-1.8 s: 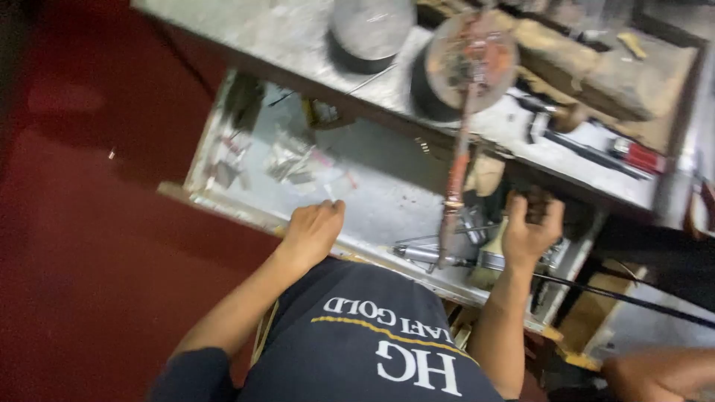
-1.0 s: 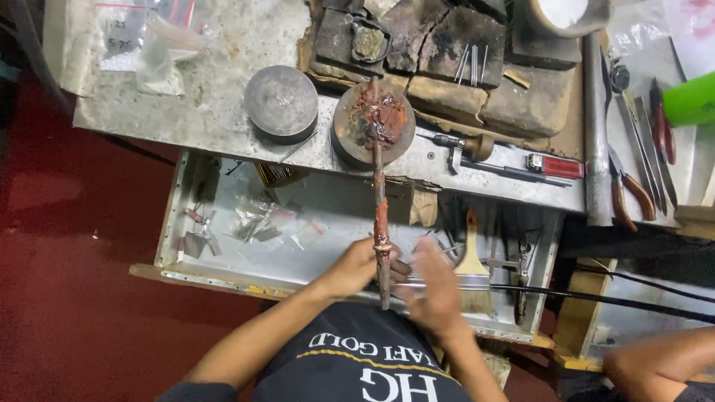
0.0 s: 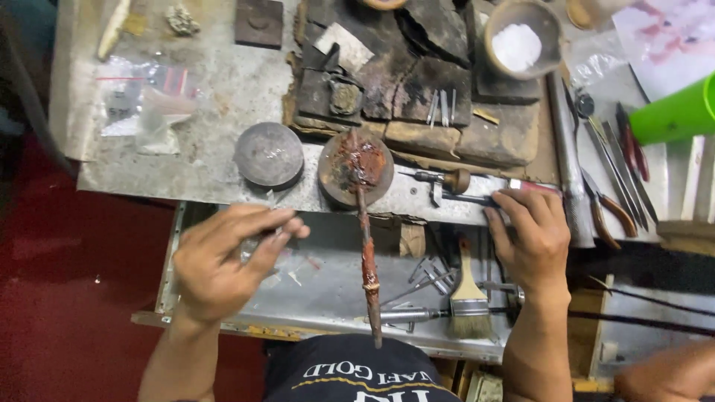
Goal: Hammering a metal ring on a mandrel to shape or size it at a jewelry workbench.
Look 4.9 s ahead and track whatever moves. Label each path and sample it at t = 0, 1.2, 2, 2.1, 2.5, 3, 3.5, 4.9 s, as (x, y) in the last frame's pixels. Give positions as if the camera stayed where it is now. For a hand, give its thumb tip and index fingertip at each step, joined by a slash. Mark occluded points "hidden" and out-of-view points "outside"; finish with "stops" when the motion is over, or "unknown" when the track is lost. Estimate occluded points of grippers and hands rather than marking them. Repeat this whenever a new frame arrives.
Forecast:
small steel hammer with black handle: (487, 201) (484, 205) (489, 208) (488, 208) (489, 208) (490, 209) (488, 204) (551, 233)
small thin steel punch: (276, 232) (231, 127) (253, 145) (252, 146) (256, 147) (259, 149) hidden hidden
left hand: (291, 237)/(286, 216) (237, 133)/(225, 116) (254, 151)/(253, 138) (253, 152)/(253, 140) (257, 153)/(256, 139) (259, 153)/(259, 140) (266, 189)/(275, 180) (359, 301)/(360, 287)
right hand: (491, 205)/(496, 195) (491, 202)/(491, 196) (489, 204)/(492, 198) (488, 204)/(491, 198) (492, 203)/(493, 197) (492, 205)/(494, 197) (490, 201)/(492, 195) (559, 241)/(563, 233)

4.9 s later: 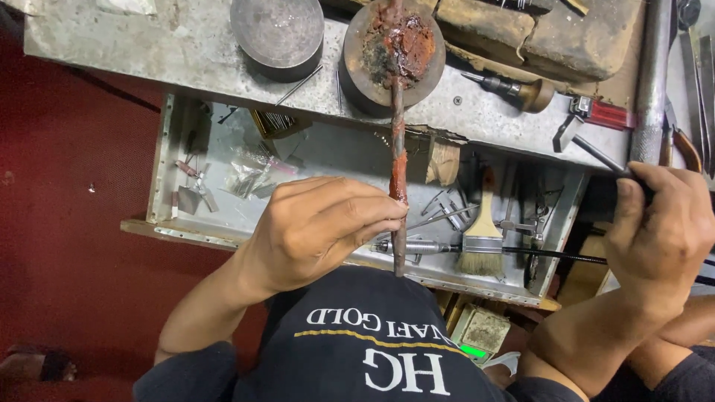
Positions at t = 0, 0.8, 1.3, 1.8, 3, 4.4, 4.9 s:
small steel hammer with black handle: (619, 170) (608, 197) (615, 195) (600, 165) (580, 148) (581, 147) (540, 249)
small thin steel punch: hidden hidden (394, 212) hidden (347, 199) (395, 210) (402, 215)
left hand: (396, 226)/(401, 208) (403, 223)/(404, 208) (387, 213)/(397, 201) (354, 212)/(369, 200) (354, 208)/(356, 191) (397, 215)/(400, 199) (398, 213)/(406, 199)
right hand: (633, 179)/(637, 170) (620, 203)/(627, 188) (623, 204)/(633, 187) (603, 167)/(610, 160) (566, 144)/(585, 146) (568, 140)/(584, 145) (556, 251)/(572, 243)

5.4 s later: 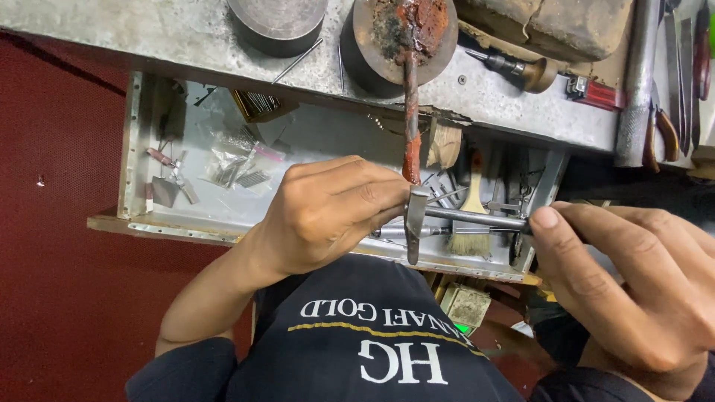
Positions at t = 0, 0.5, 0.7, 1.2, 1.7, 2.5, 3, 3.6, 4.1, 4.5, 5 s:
small steel hammer with black handle: (520, 226) (521, 226) (521, 226) (605, 194) (623, 131) (600, 89) stops
small thin steel punch: hidden hidden hidden (398, 206) (354, 149) hidden hidden outside outside outside hidden
left hand: (409, 201)/(406, 194) (410, 200)/(408, 191) (403, 196)/(407, 195) (401, 210)/(411, 195) (359, 160)/(370, 144) outside outside outside outside outside outside
right hand: (538, 239)/(536, 211) (557, 296)/(541, 214) (542, 250)/(543, 213) (614, 198)/(634, 189) (621, 134)/(638, 127) (599, 93)/(609, 85) (590, 96)/(602, 88) (590, 92)/(601, 85) stops

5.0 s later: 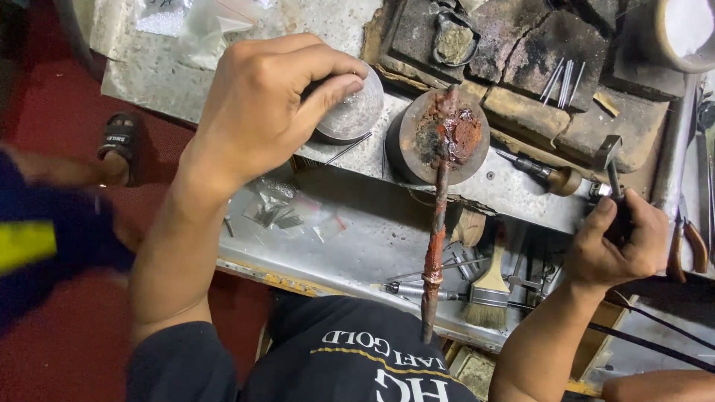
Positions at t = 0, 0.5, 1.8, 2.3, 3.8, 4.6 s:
small steel hammer with black handle: (618, 194) (616, 191) (613, 192) (614, 191) (650, 308) (545, 334)
left hand: (363, 84)/(363, 71) (418, 284)/(420, 266) (446, 301)/(446, 292) (443, 296)/(449, 281) (429, 298)/(438, 283) (437, 301)/(441, 286)
right hand: (616, 200)/(625, 193) (616, 200)/(624, 192) (615, 200)/(624, 193) (613, 198)/(623, 191) (645, 306)/(673, 307) (553, 339)/(573, 332)

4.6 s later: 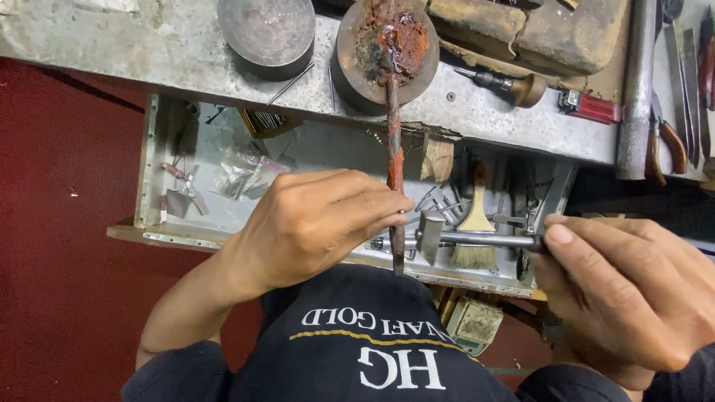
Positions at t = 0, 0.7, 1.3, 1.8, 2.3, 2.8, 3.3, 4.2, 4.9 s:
small steel hammer with black handle: (523, 241) (499, 234) (506, 233) (595, 157) (562, 85) (556, 91) stops
small thin steel punch: (402, 211) hidden hidden (384, 204) (358, 98) hidden hidden outside outside
left hand: (403, 221)/(406, 205) (396, 208)/(398, 205) (397, 207)/(396, 209) (379, 201)/(393, 197) (358, 113)/(367, 69) outside unknown
right hand: (532, 245)/(551, 233) (508, 235)/(521, 230) (512, 239)/(527, 229) (592, 165)/(620, 150) (561, 92)/(573, 84) (557, 96)/(571, 90) stops

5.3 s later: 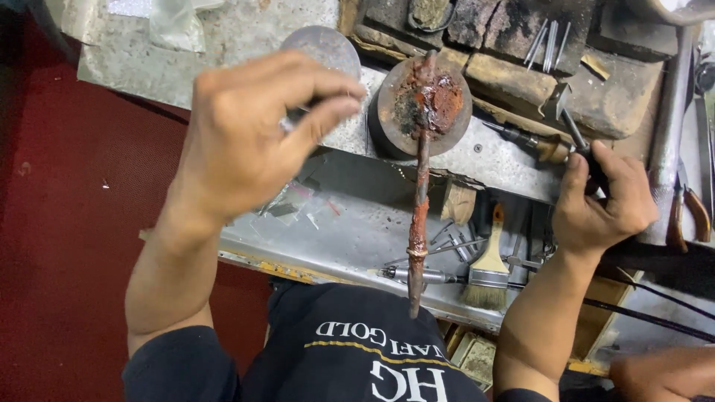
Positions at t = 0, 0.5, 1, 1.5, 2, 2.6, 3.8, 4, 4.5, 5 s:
small steel hammer with black handle: (581, 145) (601, 162) (597, 160) (594, 158) (593, 158) (546, 286) (586, 248) stops
small thin steel punch: (376, 139) (426, 261) hidden hidden hidden hidden (394, 256) (404, 263) (413, 252) (414, 250)
left hand: (359, 107)/(359, 96) (427, 266)/(425, 253) (433, 269)/(428, 258) (435, 271)/(429, 260) (435, 271)/(428, 260) (438, 269)/(431, 260) (393, 258)/(404, 240) (406, 270)/(414, 253) (413, 263)/(420, 246) (415, 263)/(419, 247)
right hand: (581, 151)/(593, 146) (598, 171)/(614, 160) (594, 166)/(607, 159) (592, 164)/(606, 158) (591, 165)/(605, 158) (544, 287)/(565, 275) (580, 248)/(603, 240) (585, 250)/(610, 243) (586, 251)/(609, 243) (581, 248)/(607, 241)

